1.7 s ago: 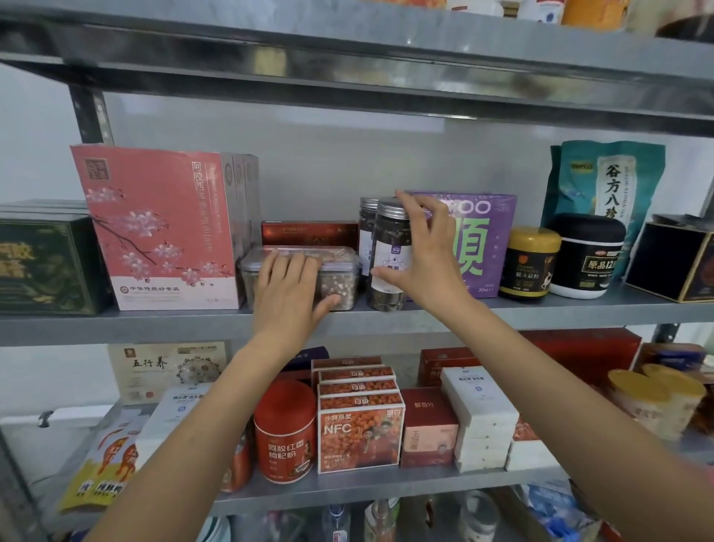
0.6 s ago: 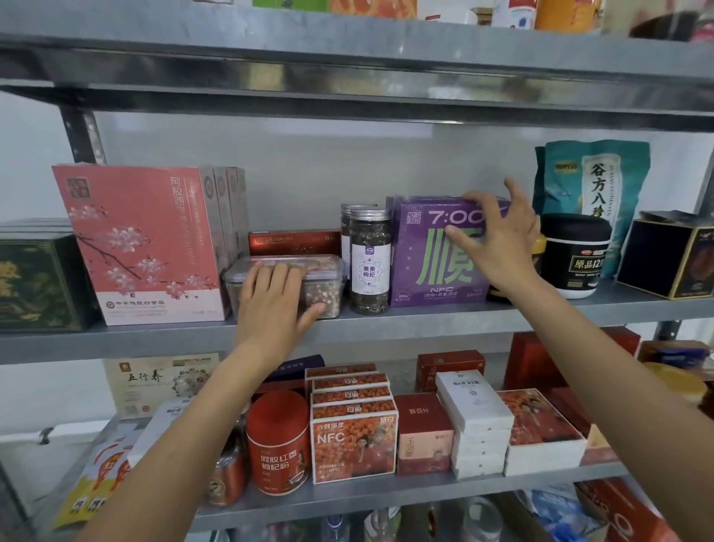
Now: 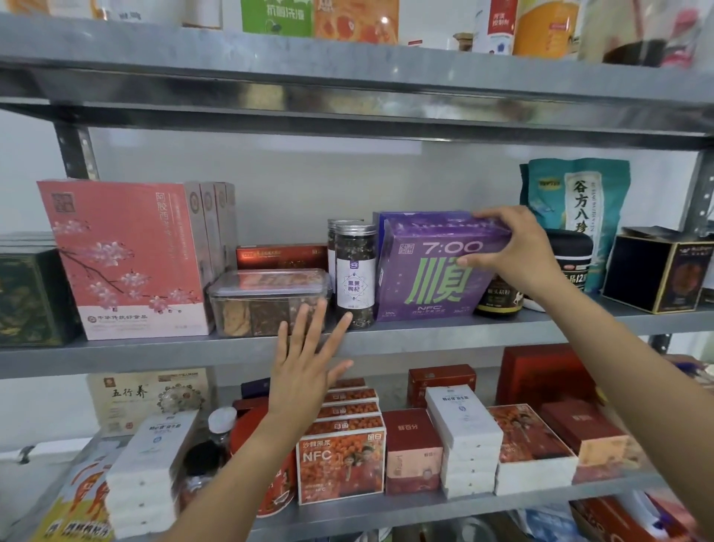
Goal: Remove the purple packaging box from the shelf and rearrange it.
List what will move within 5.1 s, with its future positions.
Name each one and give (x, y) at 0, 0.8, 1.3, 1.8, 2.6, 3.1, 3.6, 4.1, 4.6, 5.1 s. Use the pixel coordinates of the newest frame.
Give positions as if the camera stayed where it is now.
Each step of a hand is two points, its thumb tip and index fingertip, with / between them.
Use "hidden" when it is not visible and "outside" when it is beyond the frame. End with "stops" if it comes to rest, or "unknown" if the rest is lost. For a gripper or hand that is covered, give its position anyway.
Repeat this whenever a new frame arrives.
purple 7:00 box: (438, 272) (462, 341) (451, 438) (458, 470) (475, 537) (494, 541) (503, 510) (474, 470) (468, 415) (412, 403)
left hand: (349, 356)/(342, 310) (398, 337)/(392, 307) (393, 413)/(405, 430) (476, 483)/(435, 415) (438, 473)/(438, 469) (469, 505)/(431, 465) (502, 490)/(445, 424) (477, 430)/(449, 407) (435, 381)/(411, 339) (389, 376)/(378, 333)
right hand: (456, 260)/(472, 213) (485, 289)/(501, 251) (479, 480)/(474, 452) (457, 513)/(488, 478) outside/(503, 534) outside outside/(539, 514) (470, 517)/(489, 446) (483, 434)/(485, 392) (469, 333)/(463, 303)

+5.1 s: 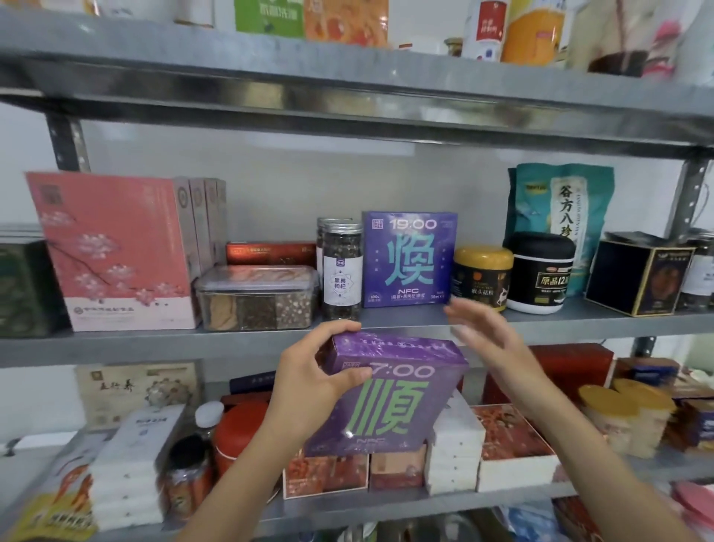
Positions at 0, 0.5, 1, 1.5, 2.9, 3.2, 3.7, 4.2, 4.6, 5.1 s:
purple 7:00 box: (386, 397) (378, 406) (365, 415) (371, 418) (430, 262) (425, 262) (421, 257) (415, 268) (412, 263) (412, 257)
blue-violet 19:00 box: (408, 258) (408, 258) (407, 258) (413, 217) (580, 300) (543, 319) (494, 331) (485, 327) (475, 318) (446, 306)
left hand: (369, 372)/(360, 329) (365, 375)/(354, 334) (355, 386)/(346, 344) (361, 387)/(351, 345) (436, 218)/(421, 192) (429, 225)/(419, 193) (419, 210)/(409, 182) (401, 248)/(397, 203) (380, 262)/(386, 210) (427, 237)/(419, 214)
right hand: (448, 331)/(445, 302) (407, 252)/(391, 196) (417, 255)/(404, 202) (425, 220)/(432, 178) (635, 294)/(654, 272) (580, 306)/(592, 281) (497, 332)/(520, 294) (491, 327)/(518, 288) (482, 326)/(509, 280) (460, 315)/(481, 265)

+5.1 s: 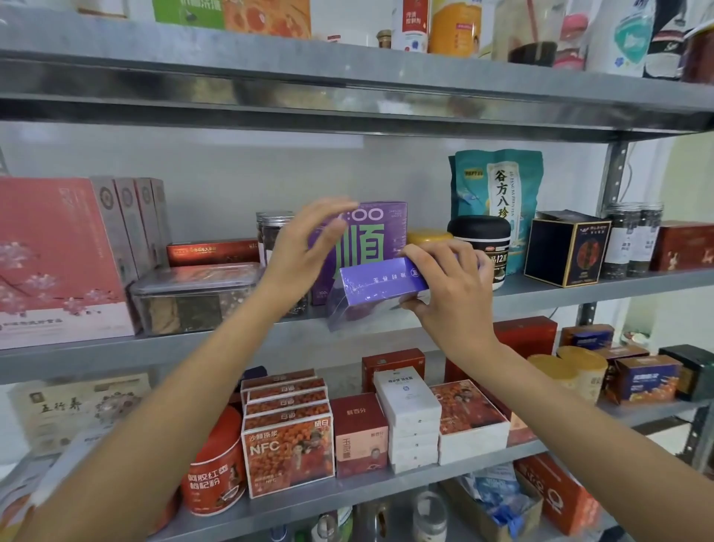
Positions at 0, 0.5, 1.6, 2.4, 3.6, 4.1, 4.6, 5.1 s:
blue-violet 19:00 box: (379, 288) (388, 302) (412, 391) (419, 416) (398, 441) (384, 406) (372, 356) (364, 250)
left hand: (356, 223)/(352, 202) (370, 300)/(348, 268) (381, 402)/(366, 389) (409, 470)/(386, 429) (371, 426)/(348, 387) (396, 398)/(372, 368) (369, 364)/(369, 322) (286, 231)/(282, 195)
right hand: (401, 297)/(412, 248) (391, 301)/(450, 224) (446, 412)/(435, 402) (438, 445)/(417, 442) (398, 480)/(430, 428) (341, 475)/(379, 389) (398, 358)/(389, 276) (395, 250)/(396, 194)

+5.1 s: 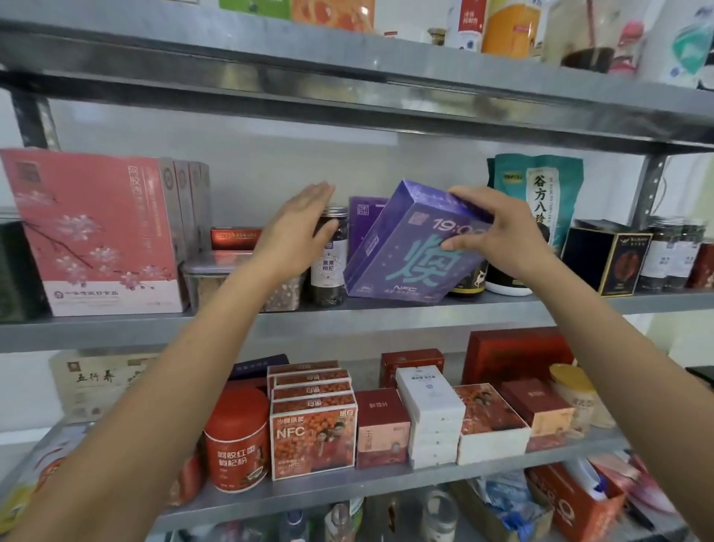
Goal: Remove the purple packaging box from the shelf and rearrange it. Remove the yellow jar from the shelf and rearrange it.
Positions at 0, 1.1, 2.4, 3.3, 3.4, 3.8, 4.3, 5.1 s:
blue-violet 19:00 box: (418, 245) (392, 250) (401, 248) stops
yellow-lidded jar with black label: (471, 279) (471, 279) (490, 259) (520, 357) (517, 359) (510, 371) (516, 380) (511, 382)
left hand: (333, 222)/(330, 186) (335, 241)/(331, 197) (428, 330)/(404, 290) (478, 341)/(522, 352) (477, 346)/(519, 359) (474, 347)/(493, 360) (472, 363)/(483, 371) (469, 366)/(498, 378)
right hand: (442, 248)/(447, 192) (389, 260)/(390, 194) (466, 272)/(482, 237) (533, 390)/(508, 318) (524, 392)/(511, 317) (507, 424)/(521, 321) (526, 431)/(530, 331) (530, 428)/(514, 338)

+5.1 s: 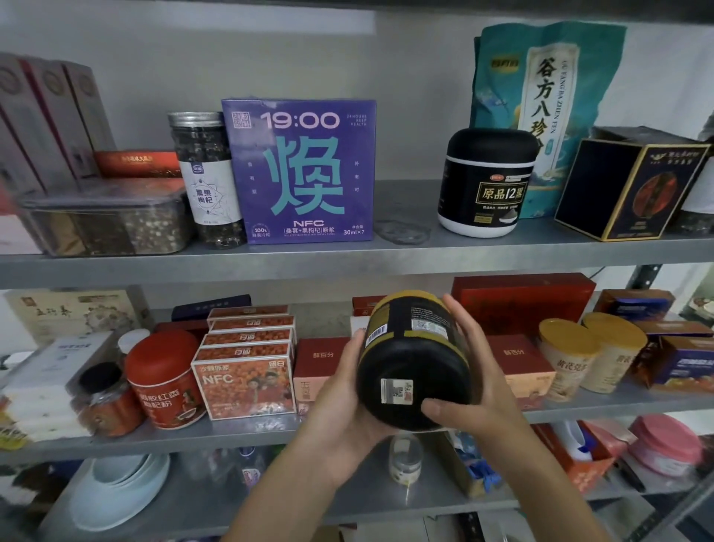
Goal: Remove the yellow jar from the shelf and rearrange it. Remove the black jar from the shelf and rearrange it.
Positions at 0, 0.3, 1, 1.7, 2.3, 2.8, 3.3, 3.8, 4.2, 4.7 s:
yellow-lidded jar with black label: (413, 358) (420, 363) (438, 365) (431, 329) (425, 211) (408, 196) stops
black jar with white base: (486, 182) (486, 182) (486, 182) (486, 182) (486, 182) (486, 182) (488, 183) (520, 200) (484, 333) (487, 410)
left hand: (371, 331)/(417, 347) (423, 355)/(406, 313) (425, 336)/(424, 326) (409, 296)/(423, 308) (370, 278)/(349, 222) (364, 280)/(351, 228) (363, 282)/(349, 227) (379, 281)/(350, 226) (454, 288)/(460, 295) (447, 361)/(494, 392)
right hand: (415, 422)/(436, 299) (405, 429)/(446, 281) (432, 439)/(440, 290) (446, 390)/(436, 246) (418, 272)/(432, 172) (419, 248)/(423, 154) (454, 202)/(534, 156) (474, 227)/(579, 170) (508, 316)/(483, 309) (492, 481)/(517, 344)

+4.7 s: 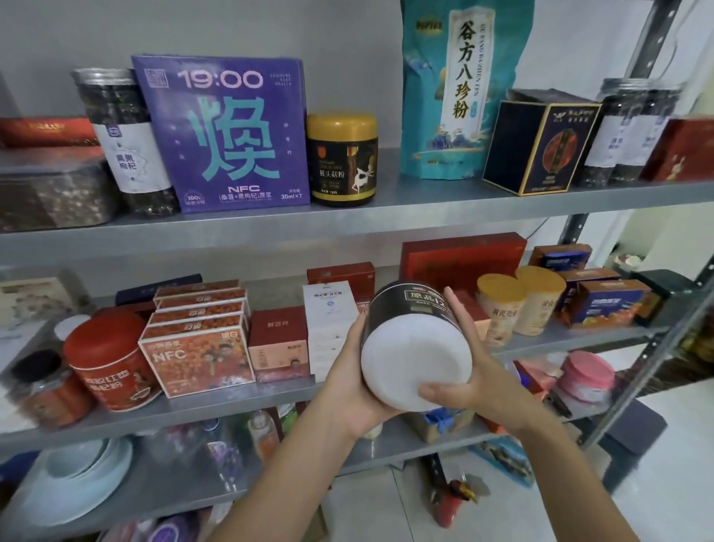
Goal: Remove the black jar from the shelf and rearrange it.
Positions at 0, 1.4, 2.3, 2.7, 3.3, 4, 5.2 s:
black jar with white base: (415, 345) (363, 316) (355, 310) (358, 311) (367, 311) (378, 294) (416, 139)
left hand: (383, 309)/(424, 332) (323, 303)/(371, 304) (320, 287)/(374, 300) (306, 273)/(352, 282) (333, 283)/(379, 298) (380, 302)/(362, 258) (360, 168)/(354, 109)
right hand: (418, 402)/(442, 287) (358, 372)/(428, 264) (341, 401)/(389, 304) (355, 377)/(418, 282) (364, 373)/(410, 283) (382, 370)/(424, 254) (405, 138)/(455, 88)

